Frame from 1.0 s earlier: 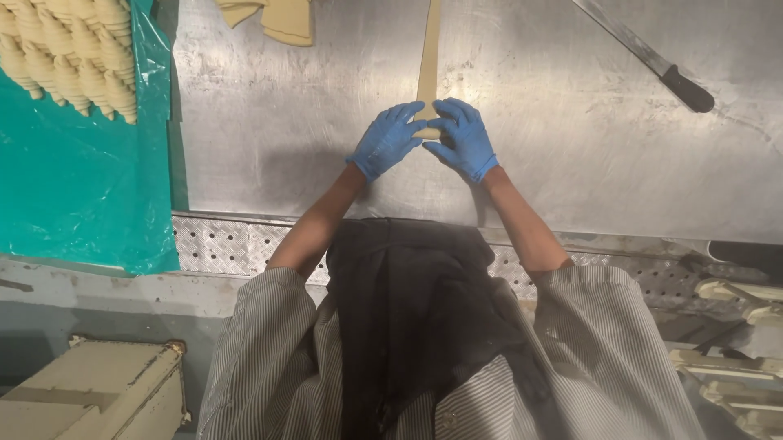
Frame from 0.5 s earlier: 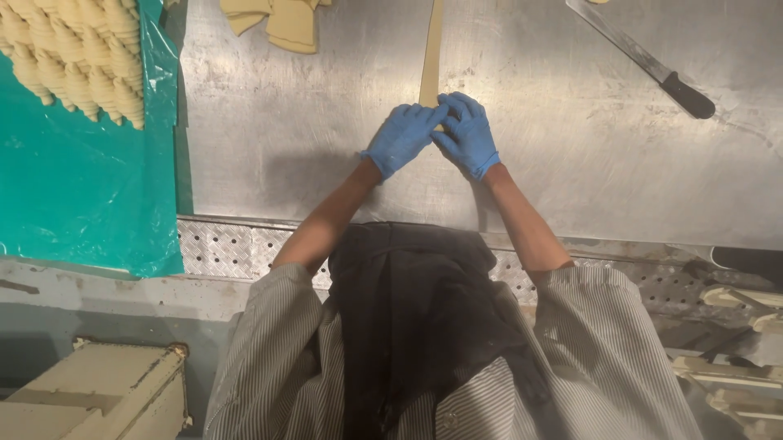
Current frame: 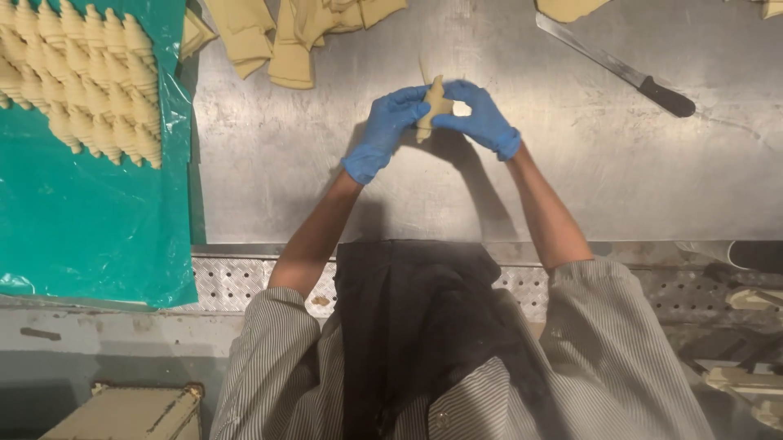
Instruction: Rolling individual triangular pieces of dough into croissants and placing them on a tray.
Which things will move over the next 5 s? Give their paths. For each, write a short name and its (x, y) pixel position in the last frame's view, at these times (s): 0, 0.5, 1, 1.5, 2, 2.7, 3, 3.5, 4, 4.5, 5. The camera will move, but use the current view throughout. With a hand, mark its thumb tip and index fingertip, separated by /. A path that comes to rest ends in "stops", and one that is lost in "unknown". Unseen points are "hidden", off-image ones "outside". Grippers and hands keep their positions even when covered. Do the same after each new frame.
croissant dough piece: (432, 109) (457, 131) (481, 158) (519, 178) (534, 192) (524, 192) (526, 177) (529, 173) (532, 173) (529, 168) (502, 164)
left hand: (426, 107)/(429, 92) (453, 133)/(457, 111) (480, 164)/(493, 138) (508, 186)/(523, 160) (525, 201)/(541, 171) (520, 204)/(537, 169) (521, 196)/(535, 158) (522, 193)/(537, 151) (522, 192)/(540, 158) (520, 185)/(529, 142) (496, 181)/(512, 137)
right hand: (434, 122)/(437, 95) (470, 144)/(486, 142) (500, 158)/(520, 157) (533, 186)/(555, 180) (544, 201)/(567, 193) (538, 199)/(565, 192) (536, 191)/(556, 178) (543, 183)/(558, 182) (543, 189)/(552, 184) (546, 176)/(550, 176) (523, 163)/(528, 162)

